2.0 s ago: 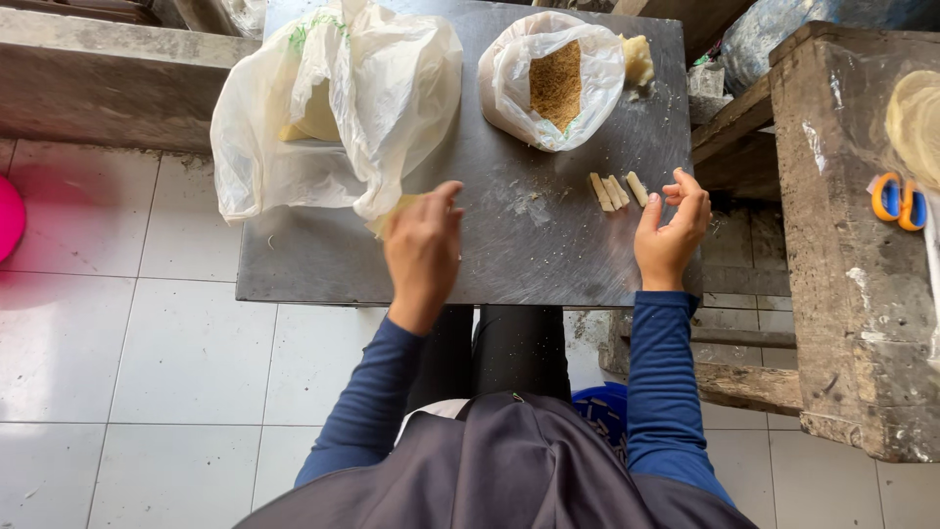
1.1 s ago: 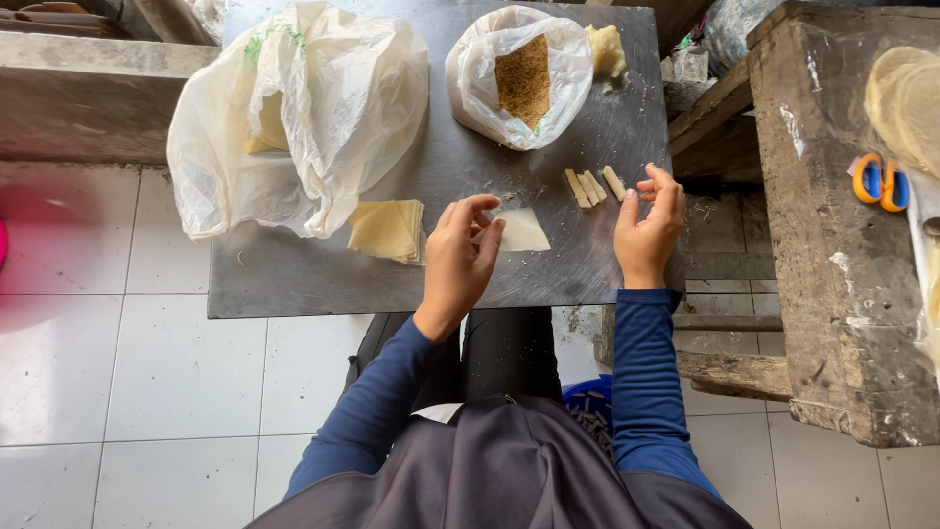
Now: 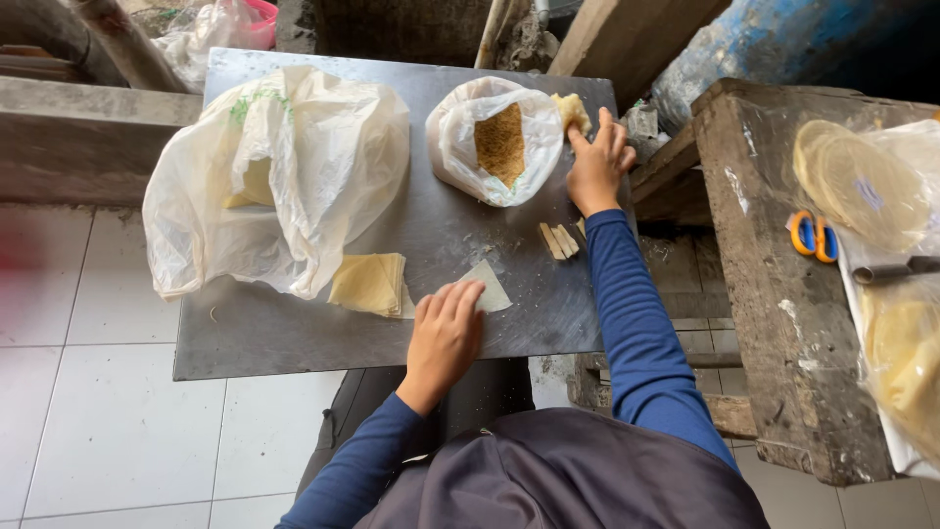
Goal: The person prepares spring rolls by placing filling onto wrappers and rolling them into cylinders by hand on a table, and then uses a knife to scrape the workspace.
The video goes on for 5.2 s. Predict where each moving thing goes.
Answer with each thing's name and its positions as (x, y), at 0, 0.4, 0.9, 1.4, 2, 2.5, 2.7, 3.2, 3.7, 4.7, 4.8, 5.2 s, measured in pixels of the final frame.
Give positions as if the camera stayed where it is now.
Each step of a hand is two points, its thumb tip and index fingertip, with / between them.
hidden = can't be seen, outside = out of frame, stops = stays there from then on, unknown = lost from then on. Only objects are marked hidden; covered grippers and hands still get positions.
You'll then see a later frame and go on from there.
left hand: (478, 310)/(477, 279) (483, 313)/(483, 291) (487, 315)/(484, 295) (487, 316)/(484, 295) (485, 312)/(483, 294) (481, 312)/(478, 293) (479, 311)/(477, 291) (472, 310)/(471, 287) (458, 299)/(451, 271) (459, 297)/(459, 273) (457, 296)/(459, 273) (458, 305)/(456, 274)
right hand: (584, 157)/(568, 127) (591, 197)/(562, 178) (502, 276)/(484, 267) (502, 278)/(482, 260) (529, 252)/(504, 242) (503, 159)/(498, 152) (496, 159)/(497, 150) (497, 164)/(505, 158) (477, 292)/(482, 287) (500, 288)/(498, 284) (508, 291)/(506, 287) (513, 302)/(521, 295)

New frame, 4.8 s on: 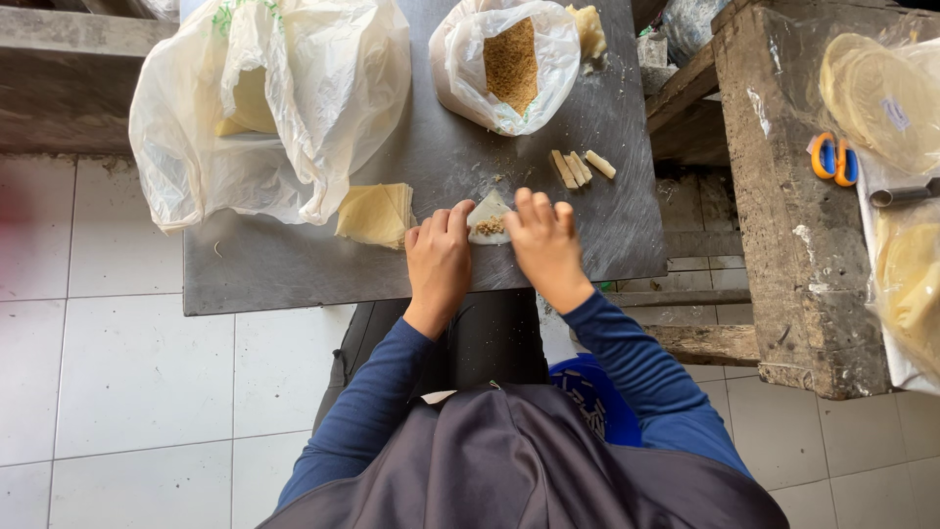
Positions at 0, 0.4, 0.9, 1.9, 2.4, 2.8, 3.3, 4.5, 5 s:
thin spring roll wrapper: (489, 222) (496, 222) (500, 216) (498, 210) (496, 214) (502, 221) (497, 223) (593, 172) (597, 173)
thin spring roll wrapper: hidden hidden hidden hidden hidden hidden hidden (385, 218) (500, 207)
left hand: (465, 226)/(468, 201) (467, 236)/(465, 202) (495, 241)/(495, 204) (491, 217)/(485, 186) (493, 223)/(488, 198) (484, 230)/(494, 210) (484, 233)/(488, 212) (374, 232)/(355, 199) (500, 222)/(481, 187)
right hand: (517, 222)/(516, 218) (523, 233)/(531, 226) (505, 234)/(512, 217) (502, 221)/(508, 210) (501, 223)/(509, 216) (506, 228)/(508, 223) (503, 233)/(506, 229) (589, 166)/(595, 172) (508, 221)/(518, 194)

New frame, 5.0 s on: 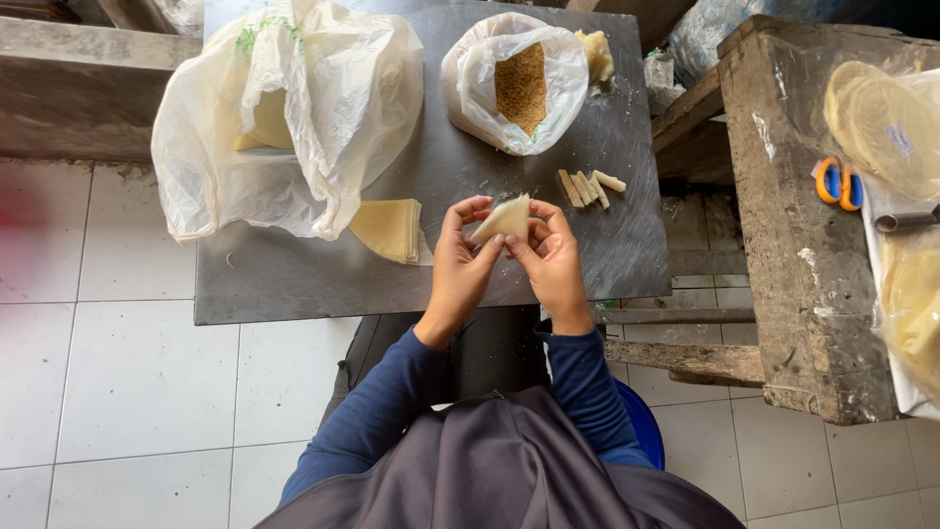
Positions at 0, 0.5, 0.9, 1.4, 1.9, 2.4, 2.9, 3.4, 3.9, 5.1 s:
thin spring roll wrapper: (504, 220) (488, 236) (488, 236) (488, 236) (488, 236) (488, 236) (488, 236) (488, 236) (488, 236) (496, 224)
left hand: (503, 235)/(485, 201) (469, 239)/(462, 210) (470, 240)/(462, 208) (474, 242)/(463, 209) (475, 242)/(464, 209) (474, 243)/(463, 208) (472, 242)/(462, 209) (471, 247)/(457, 212) (462, 247)/(453, 212) (486, 247)/(489, 218)
right hand: (511, 234)/(521, 208) (593, 167)/(583, 140) (615, 116)/(593, 97) (519, 224)/(492, 212) (511, 225)/(486, 205) (548, 153)/(530, 146) (498, 109)/(503, 48) (525, 116)/(528, 61) (484, 243)/(469, 211) (498, 243)/(510, 210)

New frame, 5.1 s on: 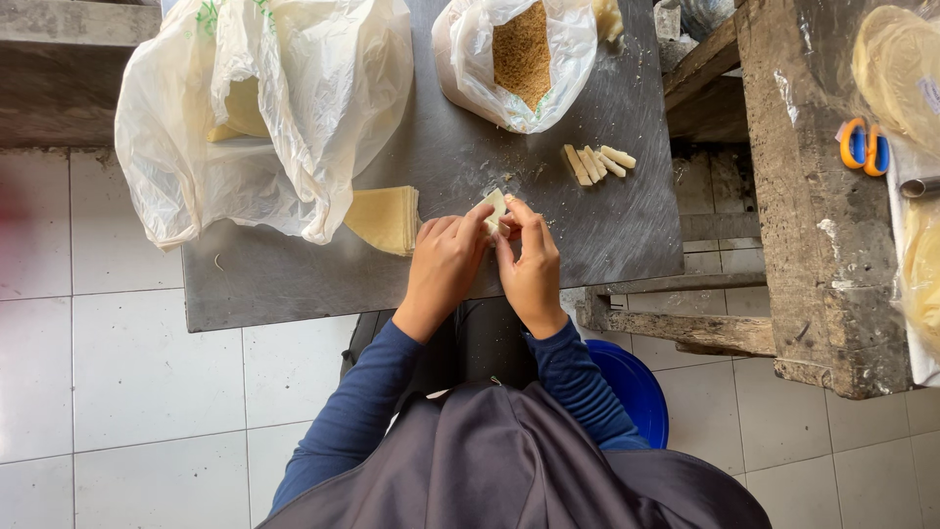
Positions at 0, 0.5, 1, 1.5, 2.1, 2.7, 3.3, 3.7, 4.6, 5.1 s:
left hand: (486, 236)/(488, 206) (490, 257)/(497, 217) (490, 249)/(494, 214) (490, 253)/(496, 213) (490, 225)/(491, 198) (485, 231)/(491, 205) (478, 227)/(486, 202) (483, 229)/(467, 197) (483, 200)/(450, 160) (500, 195)/(446, 142)
right hand: (499, 231)/(509, 196) (511, 233)/(528, 192) (509, 240)/(514, 200) (502, 230)/(506, 182) (499, 223)/(495, 188) (496, 227)/(510, 184) (492, 223)/(501, 184) (496, 224)/(517, 185) (487, 188)/(508, 157) (488, 221)/(504, 178)

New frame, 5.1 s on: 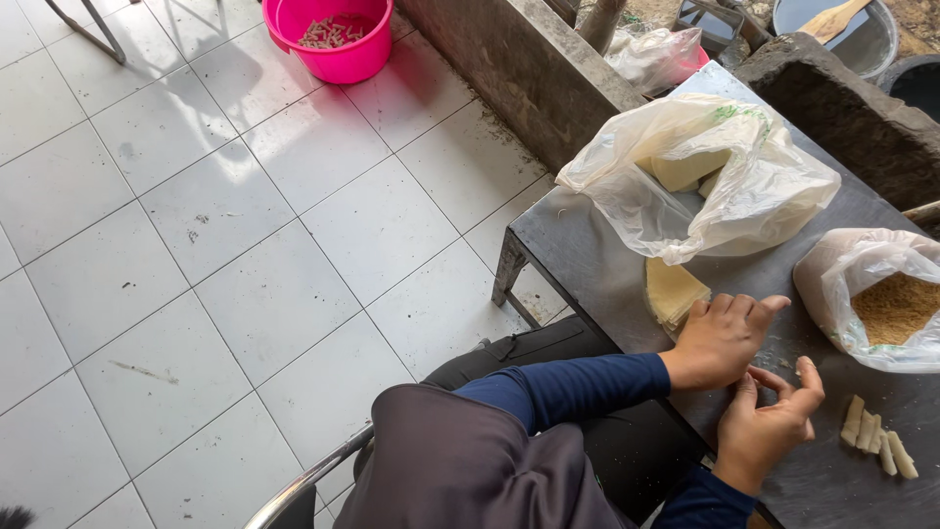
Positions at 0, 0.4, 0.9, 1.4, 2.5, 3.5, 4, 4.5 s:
thin spring roll wrapper: hidden hidden (739, 357) (726, 369) (708, 371) (706, 369) (705, 367) (713, 376)
left hand: (760, 366)/(779, 298) (738, 362)/(767, 329) (736, 364)/(742, 316) (727, 356)/(748, 339) (707, 367)/(738, 341) (700, 353)/(730, 327) (700, 353)/(729, 325) (711, 362)/(740, 331)
right hand: (745, 371)/(800, 363) (746, 364)/(784, 355) (758, 374)/(812, 367) (746, 421)/(750, 380) (720, 373)/(751, 354) (729, 388)/(739, 366) (718, 391)/(722, 362) (696, 385)/(751, 373)

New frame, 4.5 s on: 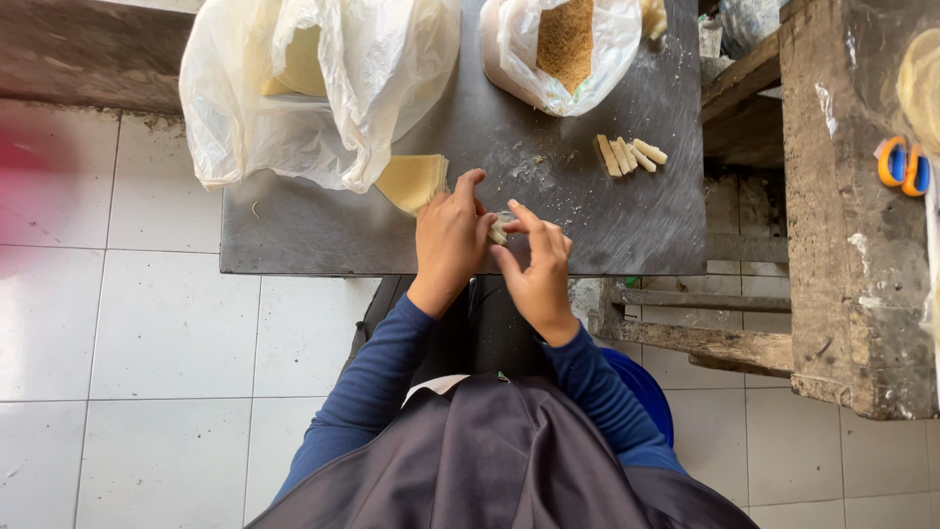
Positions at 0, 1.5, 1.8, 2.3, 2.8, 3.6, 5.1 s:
thin spring roll wrapper: (499, 231) (489, 212) (633, 141) (638, 144) (640, 146) (640, 146) hidden
thin spring roll wrapper: hidden (412, 177) (412, 177) (412, 177) (420, 175) (411, 186) (523, 184)
left hand: (493, 217)/(483, 175) (440, 224)/(430, 177) (442, 218)/(435, 178) (423, 208)/(426, 182) (422, 187)/(409, 155) (408, 194)/(391, 162) (521, 191)/(525, 157)
right hand: (497, 249)/(514, 204) (496, 219)/(490, 179) (632, 147)/(654, 112) (641, 148)/(670, 118) (637, 178)/(660, 149) (531, 213)/(496, 221) (606, 183)/(574, 166)

